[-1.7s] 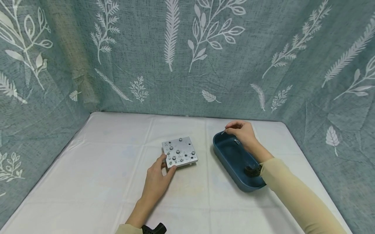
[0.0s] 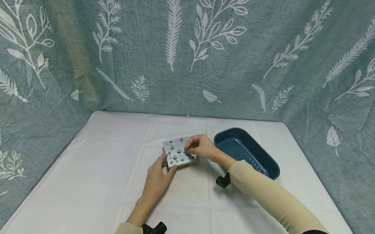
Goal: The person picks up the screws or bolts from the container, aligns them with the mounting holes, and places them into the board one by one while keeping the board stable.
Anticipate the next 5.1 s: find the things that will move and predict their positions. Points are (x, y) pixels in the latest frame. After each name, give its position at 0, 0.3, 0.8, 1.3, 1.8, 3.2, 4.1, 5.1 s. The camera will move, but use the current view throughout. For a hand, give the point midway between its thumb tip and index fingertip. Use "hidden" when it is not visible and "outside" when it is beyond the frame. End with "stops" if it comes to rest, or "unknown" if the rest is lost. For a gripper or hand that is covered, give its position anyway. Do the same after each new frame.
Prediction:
small silver bolt: (237, 142) (237, 142) (237, 142) hidden hidden hidden (230, 143) (228, 139)
right hand: (180, 149) (179, 151) (180, 146) (208, 127) (222, 132) (226, 139) (222, 140) (222, 138)

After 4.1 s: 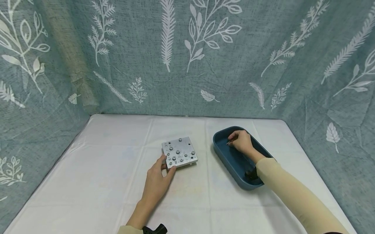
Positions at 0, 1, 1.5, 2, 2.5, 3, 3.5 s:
small silver bolt: (229, 143) (227, 139) (223, 138) (206, 143) (194, 153) (192, 155) (192, 155)
right hand: (221, 141) (221, 139) (217, 133) (200, 139) (188, 150) (187, 150) (185, 151)

